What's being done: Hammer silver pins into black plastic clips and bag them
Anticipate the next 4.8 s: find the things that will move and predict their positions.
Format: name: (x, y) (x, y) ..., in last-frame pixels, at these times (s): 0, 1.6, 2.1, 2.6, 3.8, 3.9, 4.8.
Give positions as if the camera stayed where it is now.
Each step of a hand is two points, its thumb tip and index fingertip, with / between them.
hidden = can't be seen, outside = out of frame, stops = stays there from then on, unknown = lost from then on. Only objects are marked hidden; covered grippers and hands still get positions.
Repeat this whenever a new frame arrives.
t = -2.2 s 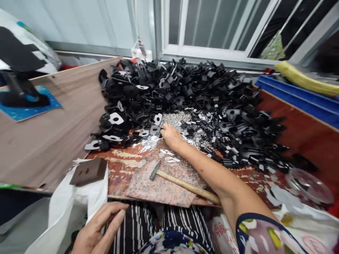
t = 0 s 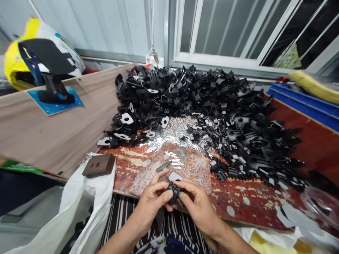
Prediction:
black plastic clip: (174, 188) hidden hidden (146, 171) (154, 169) (153, 167) (175, 189)

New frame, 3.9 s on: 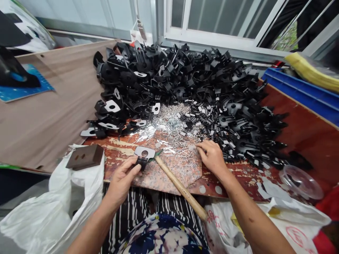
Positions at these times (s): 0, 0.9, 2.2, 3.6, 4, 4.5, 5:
black plastic clip: (144, 157) (166, 177) (146, 171) (141, 201) (140, 224) (135, 219) (139, 226)
left hand: (142, 166)/(143, 165) (168, 192)/(165, 196) (142, 169)/(144, 177) (133, 199)/(139, 201) (132, 225)/(138, 235) (134, 214)/(139, 217) (135, 224)/(145, 225)
right hand: (199, 149)/(194, 148) (173, 192)/(175, 192) (160, 176)/(150, 178) (147, 202)/(144, 213) (155, 222)/(143, 235) (151, 217)/(138, 205) (155, 212)/(138, 212)

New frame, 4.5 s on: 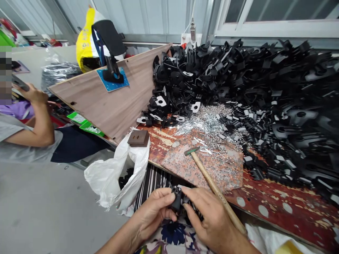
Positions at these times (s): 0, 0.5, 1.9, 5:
green-headed hammer with wooden handle: (213, 186) (213, 186) (207, 172) (221, 174)
black plastic clip: (178, 199) (180, 207) (170, 173) hidden
left hand: (178, 194)/(179, 200) (178, 204)/(183, 209) (166, 162)/(170, 171) unknown
right hand: (192, 203)/(182, 188) (194, 201)/(182, 195) (217, 186)/(208, 169) (240, 139)/(233, 135)

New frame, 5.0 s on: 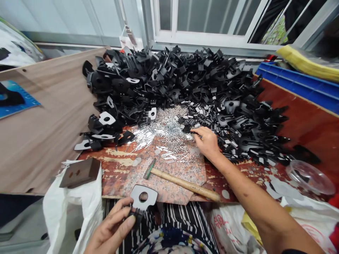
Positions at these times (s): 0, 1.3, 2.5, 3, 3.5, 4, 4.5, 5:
green-headed hammer with wooden handle: (179, 182) (179, 182) (179, 182) (179, 182) (179, 182) (179, 182) (176, 184) (168, 187)
black plastic clip: hidden (159, 199) (151, 193) (145, 189) (146, 184) (130, 217) (134, 207) (135, 207)
right hand: (194, 137)/(188, 135) (182, 163)/(182, 164) (186, 154)/(184, 158) (150, 199)/(139, 206) (129, 221)/(128, 212) (148, 215)/(140, 209) (182, 187)/(177, 178) (177, 193)/(164, 180)

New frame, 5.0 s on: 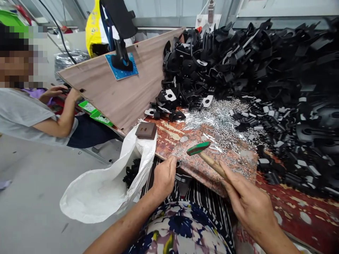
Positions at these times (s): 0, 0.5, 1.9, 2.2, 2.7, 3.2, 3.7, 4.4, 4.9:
black plastic clip: (177, 116) (177, 116) (182, 150) (181, 164) (196, 178) (227, 181) (218, 176) (217, 178) (221, 169)
small black plastic lever piece: hidden hidden (269, 149) (263, 155) (239, 176) (235, 180) (222, 180) hidden hidden
left hand: (174, 160)/(177, 170) (171, 159)/(176, 164) (183, 147)/(182, 147) (185, 163)/(182, 162) (200, 179)/(196, 176) (237, 187)/(237, 191) (225, 184)/(222, 188) (221, 180)/(215, 186) (233, 177)/(219, 184)
right hand: (227, 184)/(222, 165) (222, 180)/(215, 164) (275, 149)/(269, 146) (267, 157)/(261, 152) (244, 184)/(235, 174) (241, 180)/(235, 173) (230, 189)/(221, 173) (251, 154)/(247, 157) (235, 178)/(230, 182)

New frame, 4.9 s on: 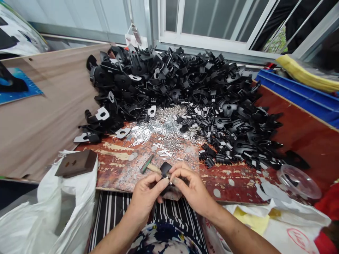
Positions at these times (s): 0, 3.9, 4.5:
green-headed hammer with wooden handle: (162, 172) (162, 172) (175, 174)
black plastic clip: (167, 174) (164, 192) (126, 206)
right hand: (172, 179)/(170, 185) (165, 204)/(162, 205) (165, 186)/(165, 180)

